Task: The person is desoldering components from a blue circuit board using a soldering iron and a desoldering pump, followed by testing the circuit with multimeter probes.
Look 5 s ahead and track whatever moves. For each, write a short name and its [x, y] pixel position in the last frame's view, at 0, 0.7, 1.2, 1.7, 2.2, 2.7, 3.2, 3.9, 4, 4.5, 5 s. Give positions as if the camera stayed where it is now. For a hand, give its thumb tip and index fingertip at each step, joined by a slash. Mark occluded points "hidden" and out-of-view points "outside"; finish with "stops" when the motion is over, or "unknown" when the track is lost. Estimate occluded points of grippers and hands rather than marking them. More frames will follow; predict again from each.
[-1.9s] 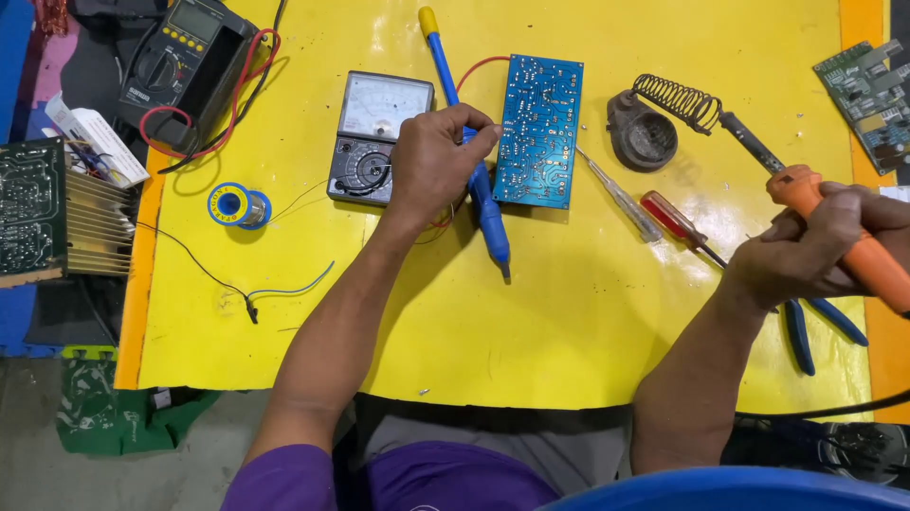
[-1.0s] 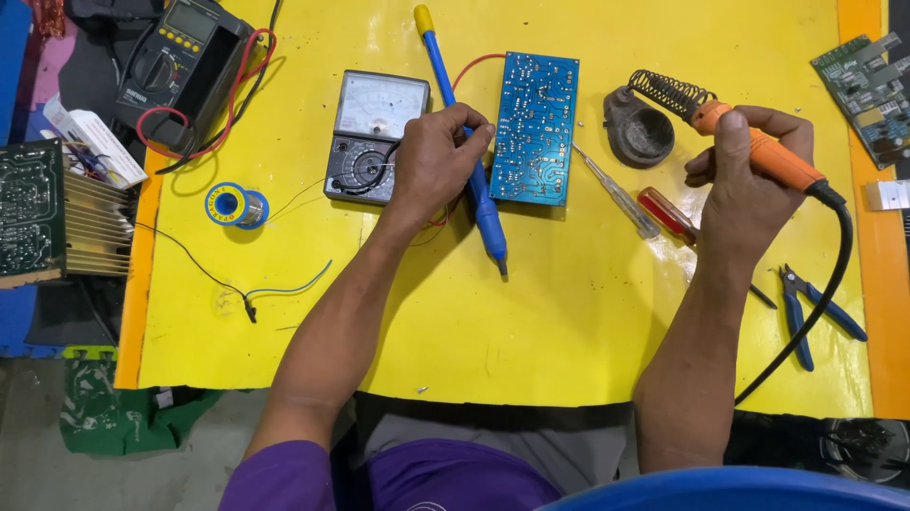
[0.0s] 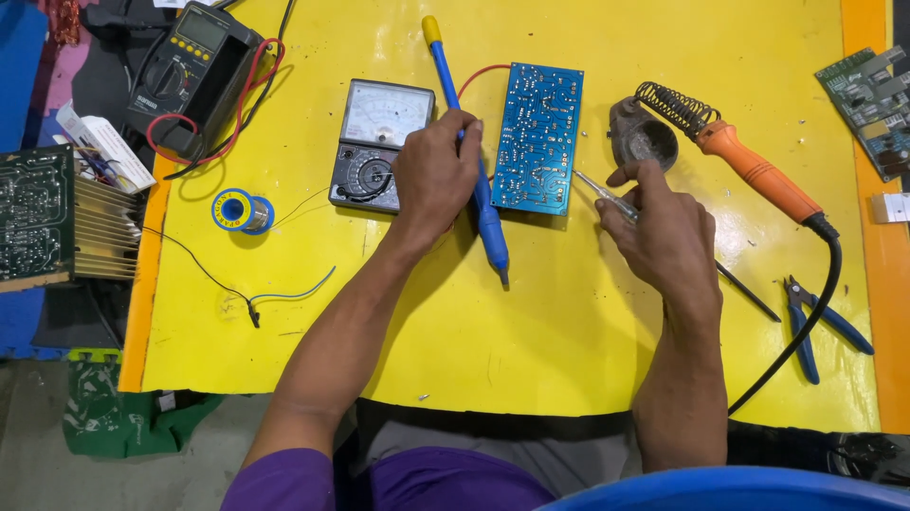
clear-handled tester screwdriver: [620, 206] [589, 168] [589, 164] [590, 159] [579, 170] [591, 169] [575, 181] [608, 182] [611, 174] [617, 171] [620, 163]
blue circuit board: [537, 139] [539, 138] [534, 147] [543, 133] [527, 141] [540, 143] [524, 165] [527, 164] [527, 162] stops
left hand: [473, 125]/[477, 128] [516, 154]/[495, 144] [516, 164]/[496, 170] [510, 161]/[502, 142] [508, 149]/[494, 101] [520, 152]/[504, 98] [497, 149]/[483, 126] [499, 148]/[488, 123] [498, 146]/[488, 121] [503, 142]/[496, 117] [505, 140]/[493, 122]
right hand: [605, 212]/[618, 185] [545, 204]/[587, 136] [558, 189]/[578, 142] [563, 180]/[579, 142] [549, 182]/[566, 153] [559, 183]/[579, 151] [554, 198]/[563, 162] [586, 171]/[592, 146] [580, 171]/[591, 143] [588, 161]/[587, 148] [580, 157]/[582, 162]

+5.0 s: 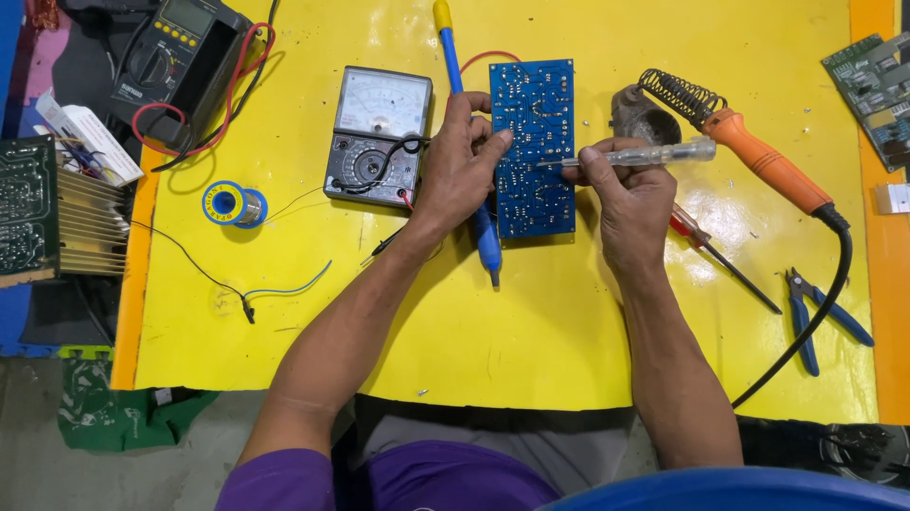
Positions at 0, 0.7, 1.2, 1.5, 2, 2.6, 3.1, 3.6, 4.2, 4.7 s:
clear-handled tester screwdriver: [631, 156] [631, 174] [639, 170] [634, 169] [626, 175] [630, 173] [626, 177] [606, 192] [602, 202] [619, 183]
right hand: [585, 149]/[586, 153] [574, 156]/[584, 146] [580, 157]/[580, 155] [575, 160]/[576, 154] [565, 167]/[567, 157] [572, 166]/[574, 151] [561, 172]/[566, 161] [550, 184]/[554, 167] [550, 196]/[551, 180] [573, 163]/[579, 143]

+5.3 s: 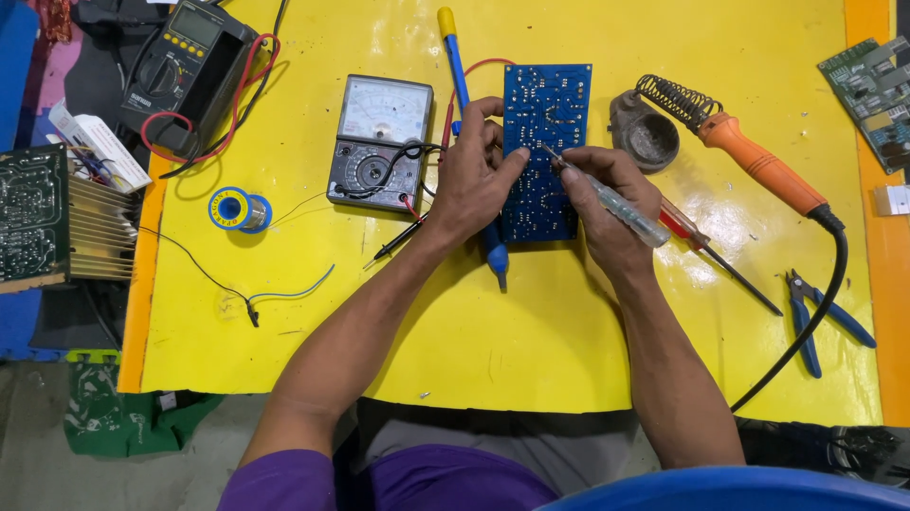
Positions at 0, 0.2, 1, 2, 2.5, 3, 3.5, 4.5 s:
left hand: [515, 152]/[506, 108] [511, 141]/[504, 112] [508, 133]/[505, 116] [509, 133]/[500, 119] [504, 130]/[504, 117] [507, 132]/[506, 116] [510, 130]/[510, 113] [505, 140]/[500, 114]
right hand: [569, 170]/[572, 155] [562, 174]/[568, 159] [555, 179]/[559, 161] [552, 185]/[554, 170] [557, 190]/[556, 174] [553, 187]/[555, 169] stops

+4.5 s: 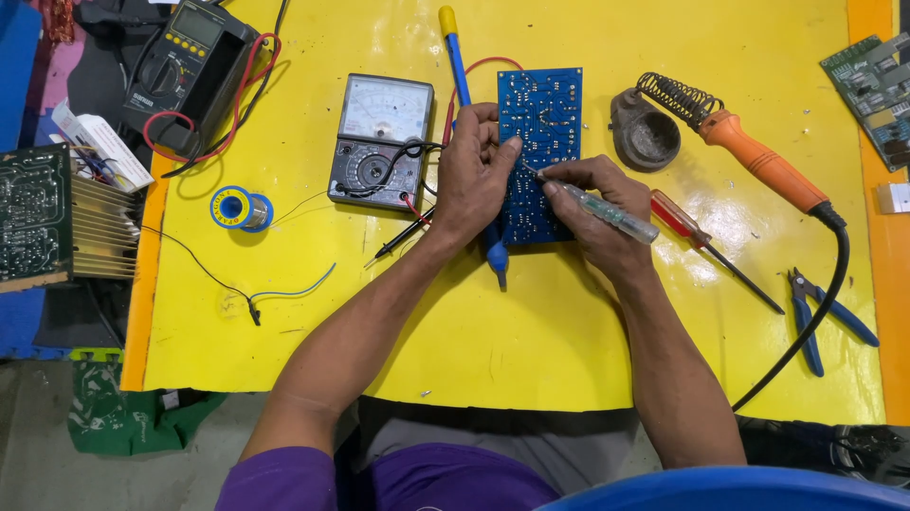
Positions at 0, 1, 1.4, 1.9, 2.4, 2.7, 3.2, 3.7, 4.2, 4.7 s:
clear-handled tester screwdriver: [594, 206] [592, 203] [604, 202] [608, 207] [608, 205] [611, 203] [617, 197] [622, 200] [629, 196] [625, 193]
right hand: [550, 185]/[550, 169] [550, 184]/[550, 167] [559, 178]/[561, 165] [565, 178]/[567, 162] [557, 179]/[561, 168] [560, 179]/[568, 161] [565, 176]/[575, 161] [566, 177]/[572, 163] [576, 173]/[581, 157] [568, 176]/[575, 158]

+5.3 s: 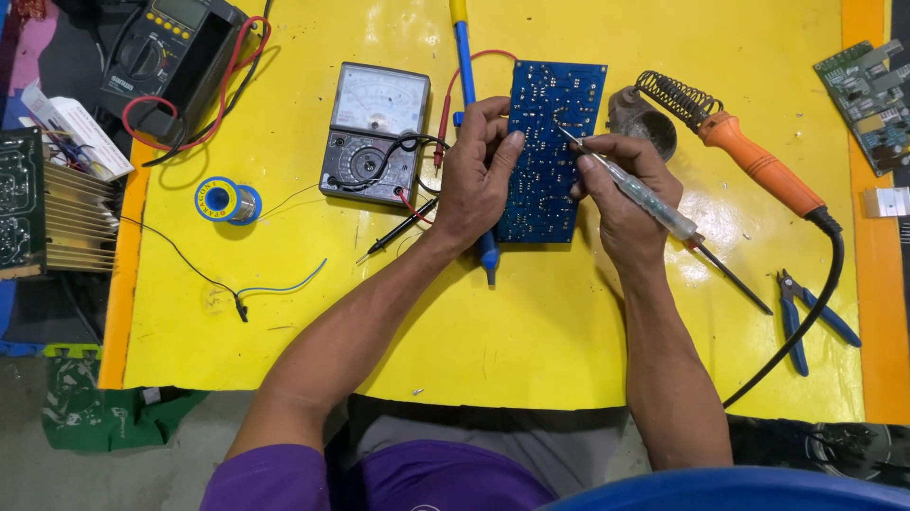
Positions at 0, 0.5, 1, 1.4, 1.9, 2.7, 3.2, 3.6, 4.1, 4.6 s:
clear-handled tester screwdriver: [630, 186] [626, 189] [624, 187] [629, 186] [640, 184] [590, 218] [590, 216] [579, 226] [582, 221] [583, 219]
left hand: [518, 135]/[515, 104] [518, 136]/[515, 106] [518, 139]/[524, 107] [521, 139]/[527, 107] [516, 138]/[522, 108] [507, 127]/[502, 102] stops
right hand: [580, 157]/[589, 144] [575, 160]/[581, 144] [583, 156]/[588, 140] [589, 154]/[594, 136] [600, 149]/[602, 130] [537, 196]/[540, 182] [541, 190]/[545, 174] [534, 193]/[540, 179] [543, 189]/[542, 176] [542, 185]/[540, 172]

